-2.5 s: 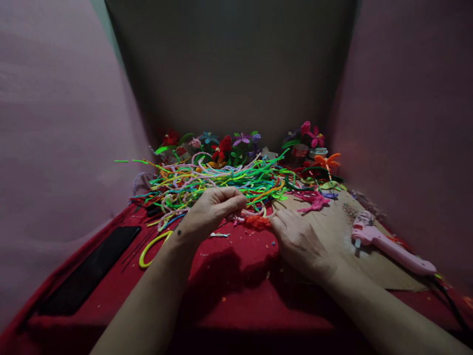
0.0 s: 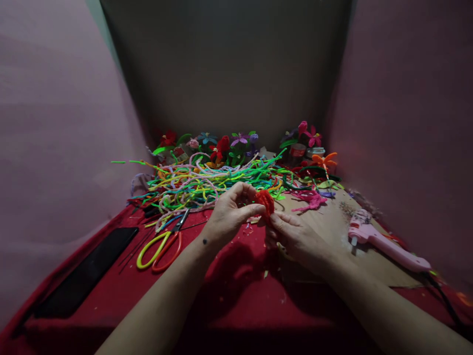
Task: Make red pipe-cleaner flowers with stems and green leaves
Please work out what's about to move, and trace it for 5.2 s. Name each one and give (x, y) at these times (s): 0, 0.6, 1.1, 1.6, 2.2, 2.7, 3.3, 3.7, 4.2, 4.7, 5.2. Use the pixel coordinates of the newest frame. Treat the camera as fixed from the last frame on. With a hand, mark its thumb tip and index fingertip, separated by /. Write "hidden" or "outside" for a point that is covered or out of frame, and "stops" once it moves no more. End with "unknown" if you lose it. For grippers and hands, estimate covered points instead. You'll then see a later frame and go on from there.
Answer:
red pipe-cleaner flower bud: (265, 203) (260, 212) (261, 212) (260, 211) (260, 214) (274, 184) (276, 188) (276, 190) (266, 197) (257, 195) (273, 185)
thin dark wire stem: hidden hidden hidden hidden hidden hidden hidden (233, 235) (252, 247) (250, 243) (248, 239)
left hand: (266, 207)/(257, 198) (262, 218)/(263, 209) (264, 217)/(263, 203) (263, 217)/(264, 205) (263, 216)/(263, 195) (221, 221)/(222, 223) (212, 224)/(214, 224) (217, 240)/(221, 247) (239, 252)/(242, 248) (242, 247)/(245, 250) (237, 245)/(240, 253)
right hand: (268, 214)/(273, 235) (266, 227)/(266, 246) (266, 226)/(267, 246) (268, 222)/(266, 242) (263, 229)/(267, 247) (272, 192)/(271, 202) (275, 198)/(272, 208) (273, 199)/(272, 208) (264, 206)/(263, 214) (249, 199)/(249, 208) (267, 189)/(265, 198)

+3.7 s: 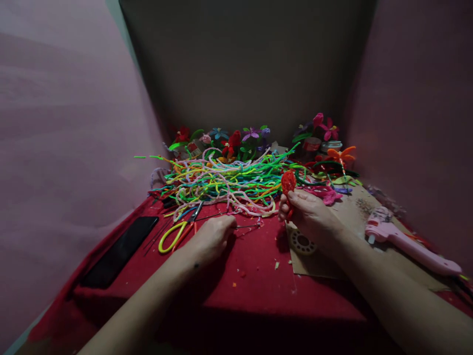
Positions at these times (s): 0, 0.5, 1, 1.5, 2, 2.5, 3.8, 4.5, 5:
red pipe-cleaner flower bud: (288, 183) (278, 190) (268, 188) (285, 178) (289, 179) (287, 181) (289, 184) stops
thin dark wire stem: (245, 227) (262, 238) (261, 235) (259, 231) (267, 214) (271, 213) hidden hidden hidden
left hand: (229, 230)/(232, 237) (250, 242)/(253, 239) (253, 238)/(255, 241) (248, 236)/(250, 243) (267, 218)/(267, 229) (270, 214)/(268, 220) (280, 206)/(276, 193) (279, 200)/(284, 199) (273, 197)/(277, 196)
right hand: (285, 192)/(283, 202) (276, 199)/(275, 207) (260, 192)/(260, 201) (279, 182)/(277, 191) (285, 186)/(279, 192) (282, 189)/(276, 194) (282, 190)/(281, 191) (281, 194)/(280, 193) (280, 194)/(279, 192)

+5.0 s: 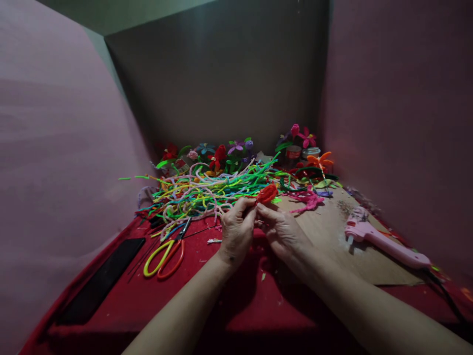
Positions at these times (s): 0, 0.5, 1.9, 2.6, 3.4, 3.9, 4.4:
red pipe-cleaner flower bud: (267, 195) (265, 197) (264, 200) (260, 201) (261, 201) (257, 203) (255, 206)
left hand: (256, 209)/(259, 206) (257, 209)/(258, 208) (258, 215)/(256, 218) (252, 213)/(254, 216) (254, 212)/(258, 211) (252, 212)/(256, 211) (252, 214)/(257, 215)
right hand: (259, 206)/(260, 203) (268, 196)/(273, 186) (264, 200)/(267, 194) (261, 199)/(261, 187) (262, 196)/(264, 194) (261, 197)/(260, 193) (258, 198)/(254, 203)

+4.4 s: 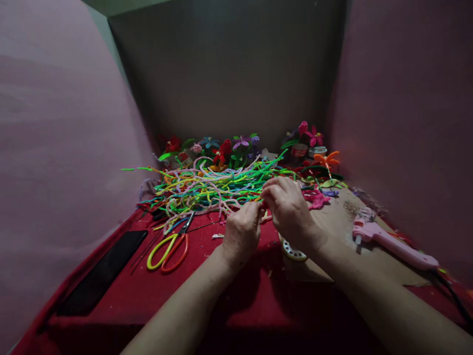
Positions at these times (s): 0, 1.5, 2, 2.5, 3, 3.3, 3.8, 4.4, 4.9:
red pipe-cleaner flower bud: (264, 202) (257, 187) (246, 182) (253, 184) (259, 186) (260, 186) (260, 190) (269, 193) (271, 192)
tape roll with perforated spool: (293, 250) (292, 232) (274, 215) (268, 224) (282, 235) (281, 236) hidden hidden hidden
left hand: (260, 210)/(264, 212) (257, 199)/(254, 207) (247, 193)/(248, 198) (252, 196)/(254, 201) (258, 198)/(258, 207) (259, 198)/(259, 206) (260, 198)/(256, 207) (268, 204)/(265, 211) (266, 202)/(265, 209)
right hand: (268, 194)/(263, 199) (292, 238)/(284, 210) (277, 226)/(274, 189) (268, 231)/(268, 193) (282, 221)/(267, 227) (269, 222)/(267, 234) (268, 208)/(269, 217) (264, 208)/(263, 211) (265, 205)/(262, 207)

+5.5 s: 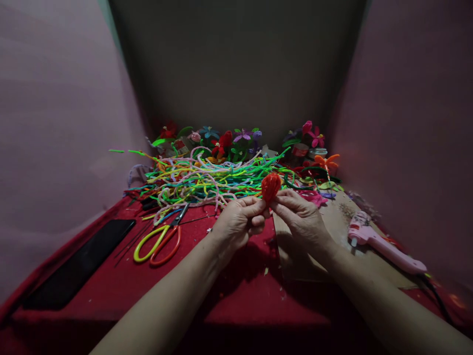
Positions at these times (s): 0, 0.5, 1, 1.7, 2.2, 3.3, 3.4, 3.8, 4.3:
red pipe-cleaner flower bud: (271, 186) (276, 194) (282, 191) (281, 191) (281, 191) (281, 188) (282, 188) (286, 186) (280, 187)
tape roll with perforated spool: hidden (271, 227) (282, 222) (282, 222) (281, 223) (284, 220) (285, 220) (289, 219) hidden
left hand: (269, 201)/(264, 210) (273, 212)/(274, 218) (279, 208)/(269, 207) (273, 216)/(277, 206) (269, 209)/(273, 208) (274, 207)/(271, 219) (276, 208)/(273, 217) (280, 208)/(279, 219) (265, 196)/(258, 187)
right hand: (273, 204)/(266, 203) (272, 213)/(265, 213) (275, 206)/(272, 205) (275, 207)/(273, 207) (275, 206)/(270, 204) (274, 207)/(270, 208) (276, 208)/(270, 207) (280, 203)/(273, 203) (274, 207)/(267, 208)

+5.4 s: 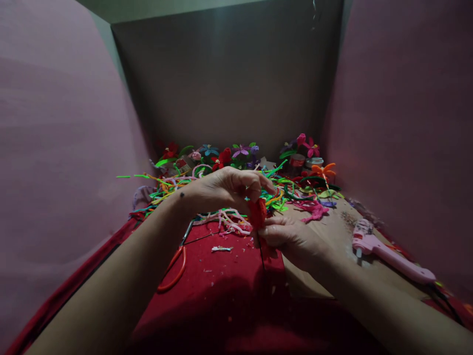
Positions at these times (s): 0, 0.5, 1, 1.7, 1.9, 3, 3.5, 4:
red pipe-cleaner flower bud: (257, 213) (256, 213) (257, 221) (258, 219) (256, 211) (260, 216) (251, 220) (268, 194)
thin dark wire stem: (262, 256) (261, 255) (263, 263) (265, 265) (264, 265) (267, 266) (264, 261) hidden
left hand: (260, 215)/(256, 208) (259, 223)/(261, 220) (259, 226)/(258, 231) (267, 210)/(276, 197) (263, 191)/(267, 182) (264, 208)/(268, 205) (261, 208)/(257, 209) (270, 223)/(263, 212)
right hand: (263, 236)/(266, 242) (260, 235)/(267, 243) (262, 243)/(273, 249) (261, 236)/(265, 248) (261, 235)/(267, 251) (260, 235)/(266, 252) (257, 234)/(270, 250) (264, 210)/(262, 216)

